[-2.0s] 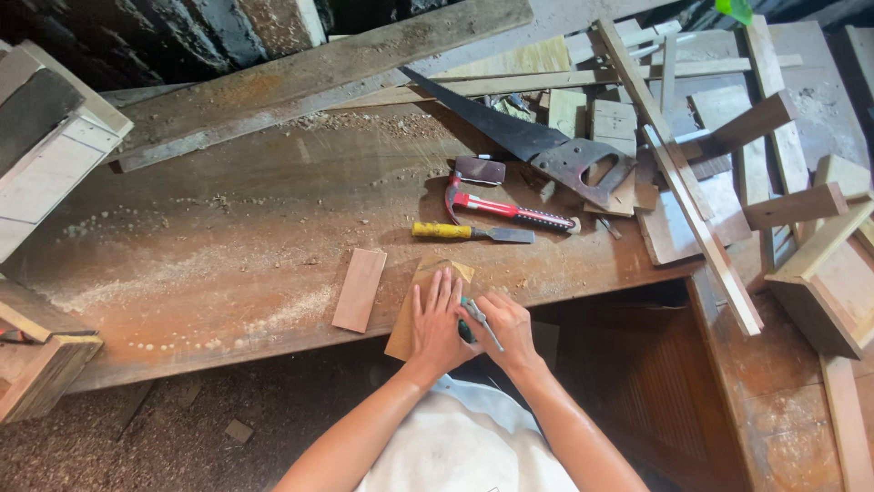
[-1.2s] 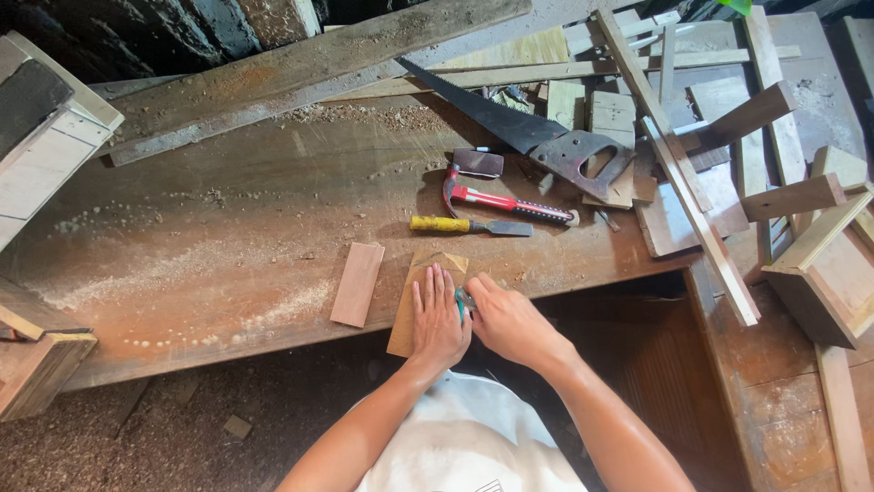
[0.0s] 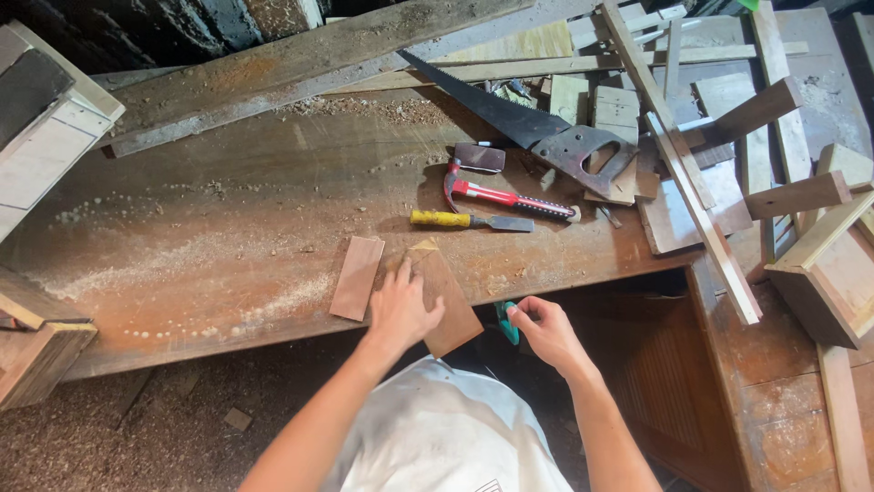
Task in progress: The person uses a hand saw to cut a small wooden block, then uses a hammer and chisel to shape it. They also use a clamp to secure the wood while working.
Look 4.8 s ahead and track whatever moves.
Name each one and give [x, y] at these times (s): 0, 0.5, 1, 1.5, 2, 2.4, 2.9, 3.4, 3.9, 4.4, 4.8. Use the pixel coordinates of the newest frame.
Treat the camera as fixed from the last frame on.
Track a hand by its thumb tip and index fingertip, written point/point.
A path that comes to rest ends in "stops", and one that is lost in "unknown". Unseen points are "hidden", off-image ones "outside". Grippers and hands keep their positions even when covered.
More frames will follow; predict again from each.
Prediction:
teal C-clamp: [508, 321] [506, 334] [491, 326] [470, 332] [458, 336] [462, 334] [464, 331] [464, 319] [465, 317] [460, 312] [454, 317]
tan wooden board with pencil marks: [441, 298] [450, 295] [452, 279] [441, 286] stops
left hand: [441, 306]/[421, 268] [438, 328]/[441, 269] [436, 320]/[449, 261] [428, 324]/[430, 266] [433, 317]/[426, 267] [432, 317]/[426, 267] [444, 332]/[441, 325] [455, 312]/[459, 305] [452, 308]/[455, 302] stops
right hand: [509, 311]/[515, 322] [498, 333]/[508, 341] [495, 329]/[503, 337] [470, 328]/[478, 337] [461, 326]/[468, 337] [465, 319]/[472, 333] [462, 320]/[469, 336] [473, 307]/[473, 318] [478, 302]/[471, 300] [466, 303]/[460, 282] [458, 317]/[443, 306]

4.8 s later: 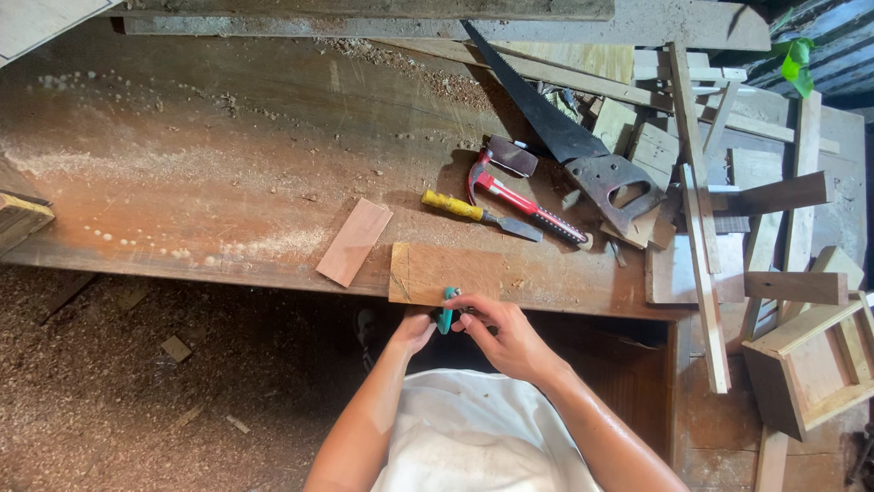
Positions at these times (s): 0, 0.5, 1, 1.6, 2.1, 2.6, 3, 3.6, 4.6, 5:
right hand: [464, 319]/[450, 303] [470, 322]/[455, 304] [482, 339]/[451, 307] [478, 344]/[455, 315] [468, 308]/[494, 323] [466, 332]/[493, 324] [478, 334]/[452, 319] [481, 338]/[444, 292] [479, 328]/[464, 299] [474, 329]/[458, 301]

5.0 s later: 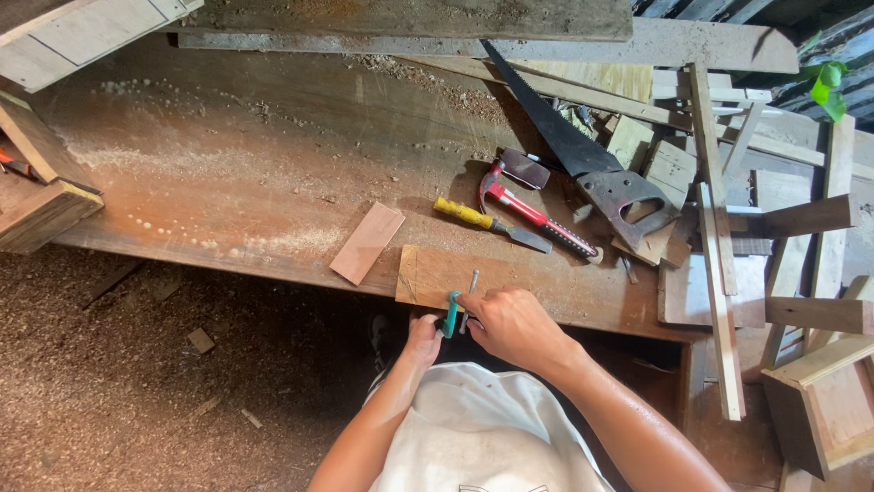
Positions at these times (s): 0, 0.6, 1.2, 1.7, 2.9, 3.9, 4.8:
left hand: [442, 312]/[441, 294] [443, 309]/[441, 288] [442, 299]/[447, 288] [440, 297]/[445, 286] [436, 298]/[443, 289] [433, 296]/[442, 295] [445, 301]/[447, 296]
right hand: [475, 326]/[460, 298] [468, 330]/[461, 298] [457, 289]/[465, 279] [467, 327]/[452, 292] [435, 303]/[433, 299] [487, 301]/[462, 275] [427, 292]/[454, 317]

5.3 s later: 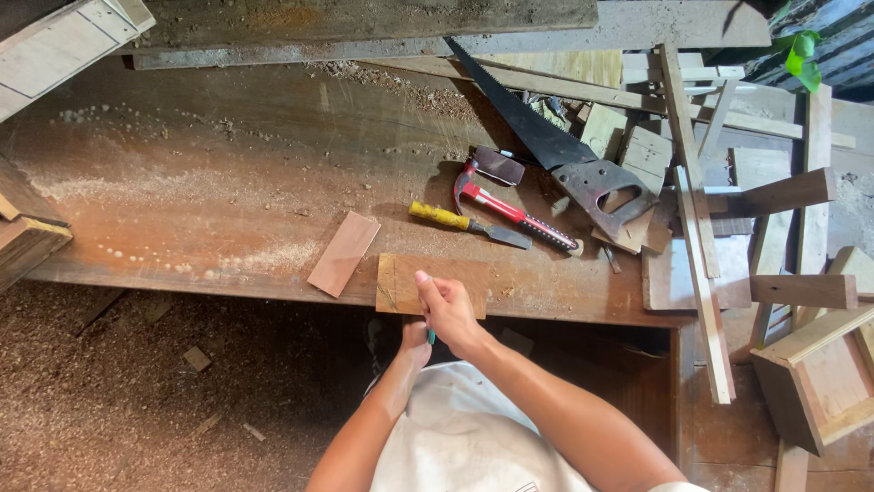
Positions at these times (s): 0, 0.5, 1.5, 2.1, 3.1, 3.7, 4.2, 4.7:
teal C-clamp: [432, 332] [434, 315] [432, 323] [429, 316] [431, 314] [429, 323] [437, 321] [449, 324]
left hand: [422, 300]/[429, 294] [427, 302]/[427, 291] [423, 297]/[431, 291] [420, 301]/[424, 293] [427, 302]/[432, 299] [397, 312]/[403, 299] [440, 282]/[448, 300] [459, 279]/[451, 298]
right hand: [420, 274]/[424, 305] [437, 286]/[427, 263] [444, 340]/[447, 302] [429, 333]/[447, 307] [431, 320]/[453, 316] [432, 320]/[443, 300] [444, 340]/[463, 295] [440, 336]/[485, 294]

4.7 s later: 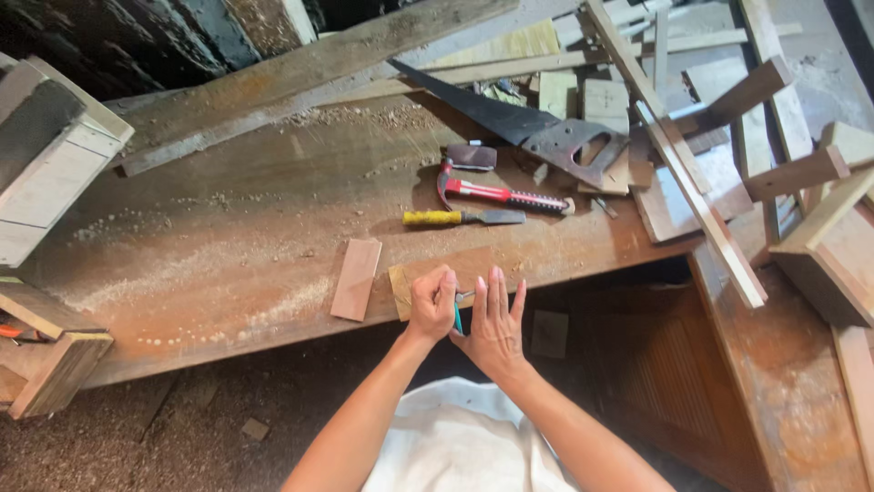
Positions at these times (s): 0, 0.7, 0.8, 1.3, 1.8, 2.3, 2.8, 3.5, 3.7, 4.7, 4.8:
teal C-clamp: [457, 314] [458, 307] [455, 311] [444, 316] [439, 327] [446, 327] [469, 319] [474, 305] stops
left hand: [452, 268]/[451, 289] [448, 265]/[455, 289] [448, 267]/[453, 290] [442, 329]/[427, 308] [455, 318]/[437, 314] [452, 306]/[439, 306] [464, 304]/[446, 300] [458, 300]/[471, 309] [459, 299]/[471, 310] [476, 292]/[468, 302] [475, 292]/[469, 303]
right hand: [455, 330]/[483, 277] [454, 323]/[476, 278] [453, 320]/[474, 278] [434, 317]/[450, 300] [415, 321]/[428, 322] [388, 334]/[416, 321] [413, 311]/[445, 302] [425, 252]/[444, 267] [428, 252]/[444, 267] [492, 280]/[459, 262] [492, 280]/[459, 262]

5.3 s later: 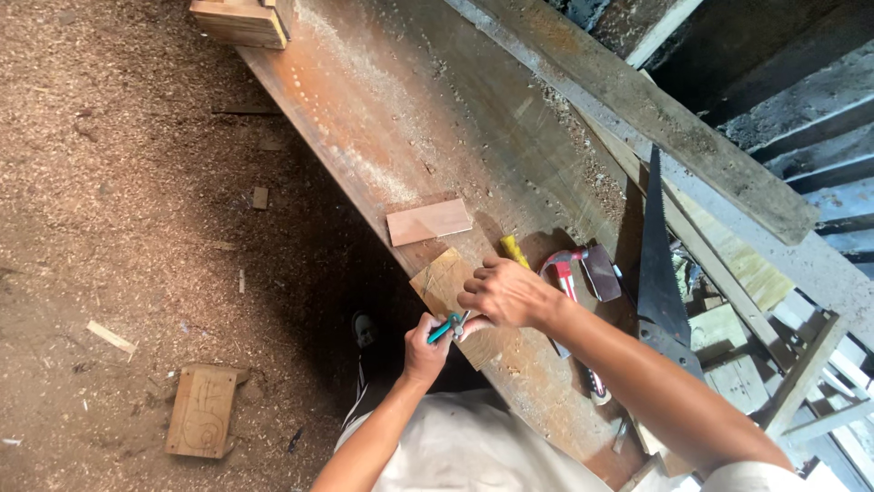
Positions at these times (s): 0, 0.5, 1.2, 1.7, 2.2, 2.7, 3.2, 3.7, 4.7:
right hand: [468, 340]/[481, 306] [461, 342]/[485, 317] [452, 350]/[468, 326] [452, 349]/[471, 326] [450, 348]/[466, 328] [451, 359]/[490, 333] [456, 347]/[475, 329] [457, 352]/[473, 329] [449, 341]/[477, 329]

